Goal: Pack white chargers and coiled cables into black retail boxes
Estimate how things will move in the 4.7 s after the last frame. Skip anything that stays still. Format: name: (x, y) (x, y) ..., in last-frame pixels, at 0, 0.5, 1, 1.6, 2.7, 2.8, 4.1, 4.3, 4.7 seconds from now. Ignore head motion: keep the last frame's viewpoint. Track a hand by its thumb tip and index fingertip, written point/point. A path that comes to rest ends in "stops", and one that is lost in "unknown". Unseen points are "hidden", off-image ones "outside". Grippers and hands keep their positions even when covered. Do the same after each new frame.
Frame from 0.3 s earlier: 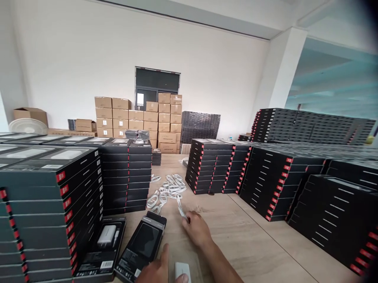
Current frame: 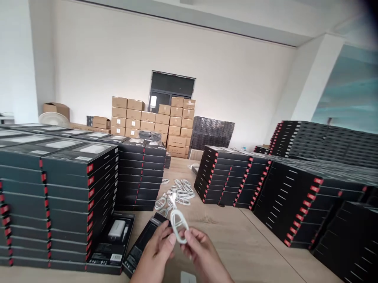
coiled white cable: (179, 225) (172, 265) (180, 240) (178, 242) (174, 240) (173, 239) (212, 241) (211, 236) (212, 236)
white charger in clear plastic tray: (188, 278) (188, 278) (188, 278) (188, 278) (188, 278) (188, 278) (188, 278) outside (182, 238)
left hand: (173, 232)/(175, 228) (178, 240)/(177, 253) (176, 233)/(178, 244) (177, 238)/(179, 251) (177, 245)/(176, 253) (178, 244)/(177, 253) outside outside (181, 252)/(169, 231)
right hand: (183, 229)/(178, 237) (177, 235)/(172, 240) (192, 223)/(190, 236) (191, 228)/(188, 215) (181, 228)/(179, 242) (180, 229)/(178, 242) (213, 219)/(211, 216) (215, 219)/(212, 218) (217, 216)/(212, 220)

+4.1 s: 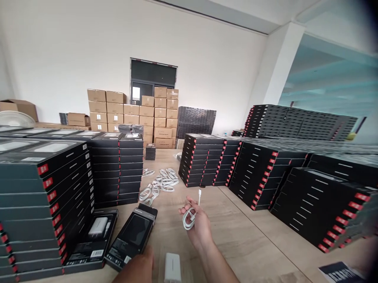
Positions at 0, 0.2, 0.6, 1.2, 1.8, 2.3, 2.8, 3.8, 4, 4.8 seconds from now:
coiled white cable: (189, 218) (188, 214) (187, 213) (166, 221) (163, 222) (148, 223) (146, 227) (142, 231) (144, 232) (149, 238)
white charger in clear plastic tray: (172, 268) (177, 263) (161, 220) (147, 212) (145, 211) (136, 207) (139, 209) (135, 213) (136, 213) (143, 219)
left hand: (155, 281)/(155, 269) (160, 280)/outside (160, 233)/(150, 216) (152, 220)/(147, 211) (153, 221)/(145, 212) (141, 216)/(135, 202) (146, 216)/(141, 206) (134, 217)/(133, 194) (137, 217)/(133, 194) (148, 229)/(144, 198)
right hand: (190, 199)/(189, 197) (191, 198)/(189, 198) (192, 196)/(188, 200) (173, 201)/(167, 197) (169, 204)/(165, 198) (159, 216)/(154, 206) (148, 220)/(146, 213) (152, 222)/(151, 208) (157, 213)/(159, 210) (157, 212)/(158, 201)

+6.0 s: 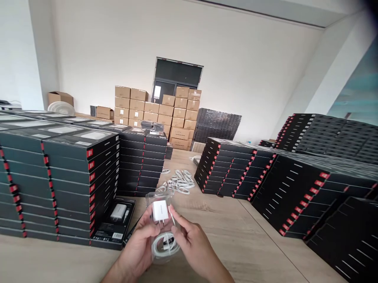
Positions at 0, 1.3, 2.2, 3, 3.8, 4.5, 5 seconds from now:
black retail box: (131, 235) (131, 235) (157, 225) (163, 225) (169, 236) (166, 226) (171, 229)
coiled white cable: (165, 244) (158, 238) (186, 209) (183, 213) (195, 229) (185, 214) (174, 226)
white charger in clear plastic tray: (161, 219) (156, 214) (197, 205) (197, 205) (203, 213) (199, 204) (193, 213)
left hand: (162, 228)/(161, 200) (155, 228)/(162, 202) (161, 237)/(155, 210) (151, 239)/(166, 202) (148, 253)/(174, 216) (152, 244)/(169, 205) (159, 243)/(168, 201)
right hand: (175, 226)/(169, 207) (171, 231)/(175, 203) (212, 207)/(213, 204) (215, 206)/(215, 195) (220, 205)/(218, 198) (217, 205)/(218, 196) (204, 215)/(200, 198)

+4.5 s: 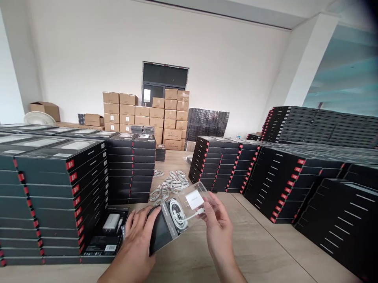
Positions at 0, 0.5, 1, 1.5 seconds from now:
black retail box: (158, 230) (163, 232) (172, 232) (167, 232)
coiled white cable: (178, 215) (166, 228) (180, 231) (174, 234)
white charger in clear plastic tray: (191, 203) (185, 213) (173, 217) (164, 232)
left hand: (146, 250)/(161, 208) (153, 249)/(159, 204) (177, 250)/(155, 204) (155, 224)/(160, 214)
right hand: (207, 202)/(208, 192) (195, 213)/(191, 197) (192, 210)/(185, 204) (183, 220)/(181, 216)

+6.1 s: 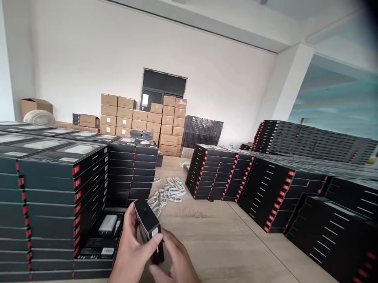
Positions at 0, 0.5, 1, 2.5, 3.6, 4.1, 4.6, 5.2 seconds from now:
black retail box: (149, 229) (149, 255) (158, 255) (134, 248) stops
coiled white cable: hidden hidden hidden (163, 226) (167, 243) (167, 239) (166, 252) (174, 276)
left hand: (159, 235)/(139, 204) (164, 262)/(176, 232) (161, 262)/(167, 224) unknown
right hand: (159, 261)/(156, 229) (175, 267)/(165, 238) (184, 246)/(175, 237) (157, 215)/(161, 220) (186, 220)/(185, 225) (185, 221)/(185, 223) (184, 242)/(178, 255) outside

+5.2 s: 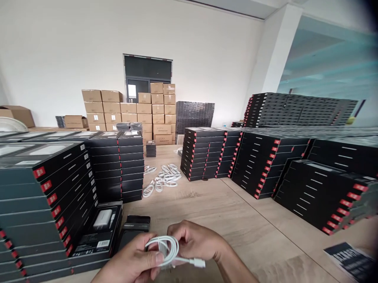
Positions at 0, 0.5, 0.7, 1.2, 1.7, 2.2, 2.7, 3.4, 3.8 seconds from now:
coiled white cable: (165, 250) (157, 235) (156, 233) (158, 228) (157, 226) (155, 221) (152, 220) (151, 222) (156, 228)
left hand: (164, 251)/(164, 252) (159, 246)/(160, 246) (160, 244)/(160, 244) (161, 234)/(162, 233) (158, 233)/(160, 235) (157, 222)/(161, 223) (158, 222)/(159, 226) (152, 224)/(152, 227) (155, 225)/(158, 229)
right hand: (172, 269)/(170, 259) (164, 228)/(163, 228) (165, 230)/(161, 227) (160, 227)/(162, 225) (164, 220)/(163, 220) (157, 225)/(153, 225) (153, 221)/(153, 222) (152, 222)/(156, 229) (161, 223)/(163, 238)

